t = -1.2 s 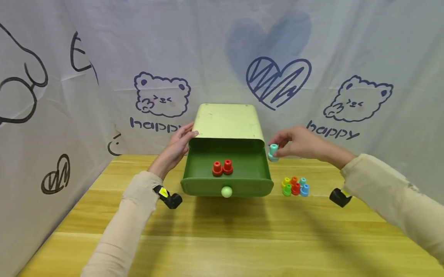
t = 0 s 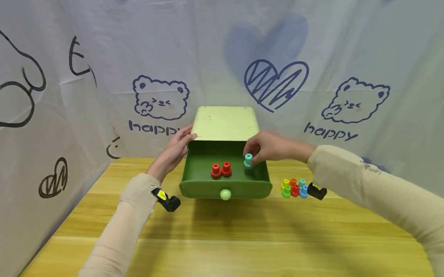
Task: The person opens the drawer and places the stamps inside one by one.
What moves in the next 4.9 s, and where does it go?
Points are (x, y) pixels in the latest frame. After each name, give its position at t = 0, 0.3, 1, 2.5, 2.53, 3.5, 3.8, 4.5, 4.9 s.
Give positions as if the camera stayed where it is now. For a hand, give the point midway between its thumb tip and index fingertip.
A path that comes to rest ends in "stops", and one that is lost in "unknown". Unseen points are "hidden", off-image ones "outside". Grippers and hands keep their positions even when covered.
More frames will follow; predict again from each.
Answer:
teal stamp: (248, 161) (244, 167) (238, 169) stops
green drawer with round knob: (225, 185) (225, 185) (225, 185) (225, 185) (225, 185) (225, 185) (225, 186) (225, 180) (225, 172)
right hand: (245, 161) (241, 165) (237, 168) (238, 162) (239, 164) (229, 200) (222, 200) (222, 195) (222, 184)

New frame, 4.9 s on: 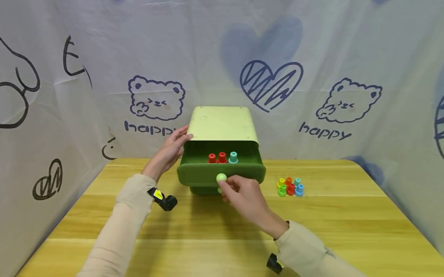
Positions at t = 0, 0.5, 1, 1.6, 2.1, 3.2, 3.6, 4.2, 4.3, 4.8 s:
green drawer with round knob: (221, 172) (221, 160) (222, 152) stops
green drawer with round knob: hidden (218, 171) (218, 171) (218, 171) (218, 171) (221, 169) (221, 170) (221, 174) (221, 175) (222, 181)
right hand: (218, 184) (218, 169) (218, 160) (219, 155) (219, 155) (218, 175) (217, 177) (217, 182) (217, 182) (218, 189)

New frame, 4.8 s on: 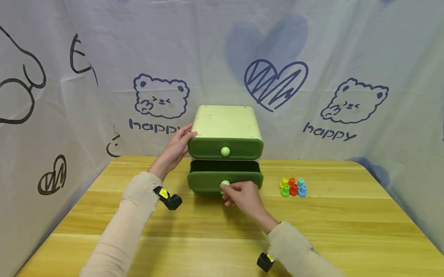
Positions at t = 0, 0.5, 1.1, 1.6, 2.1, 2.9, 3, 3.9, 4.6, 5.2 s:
green drawer with round knob: (225, 179) (225, 187) (224, 196) (225, 200) (225, 207) stops
right hand: (221, 188) (221, 199) (220, 208) (220, 215) (221, 221) (242, 221) (254, 208) (300, 176) (298, 186) (297, 188)

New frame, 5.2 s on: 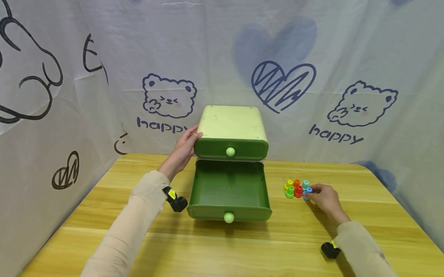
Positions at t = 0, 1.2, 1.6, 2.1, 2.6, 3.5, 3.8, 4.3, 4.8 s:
blue stamp: (307, 194) (279, 181) (270, 179) (257, 179) (239, 181) (225, 190) (219, 191) stops
right hand: (302, 190) (275, 175) (265, 174) (252, 176) (235, 178) (223, 187) (218, 187) (215, 187) (219, 182)

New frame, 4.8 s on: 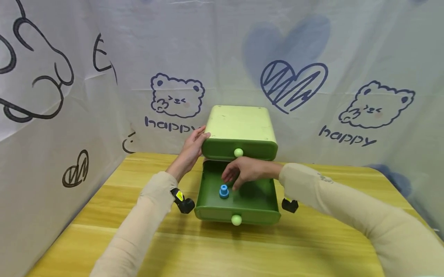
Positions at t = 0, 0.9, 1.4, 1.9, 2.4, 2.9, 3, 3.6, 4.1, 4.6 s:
right hand: (226, 183) (268, 170) (289, 163) (300, 177) (302, 185) (301, 192) (301, 193) (301, 195) (303, 192) (298, 188)

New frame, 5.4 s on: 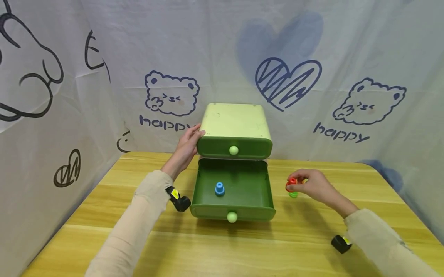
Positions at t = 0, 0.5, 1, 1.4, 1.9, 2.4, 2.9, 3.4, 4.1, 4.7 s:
red stamp: (291, 184) (287, 183) (278, 178) (272, 175) (264, 173) (249, 178) (239, 185) (234, 187) stops
right hand: (282, 182) (281, 181) (273, 175) (265, 173) (259, 172) (245, 178) (238, 184) (232, 185) (230, 183) (238, 169)

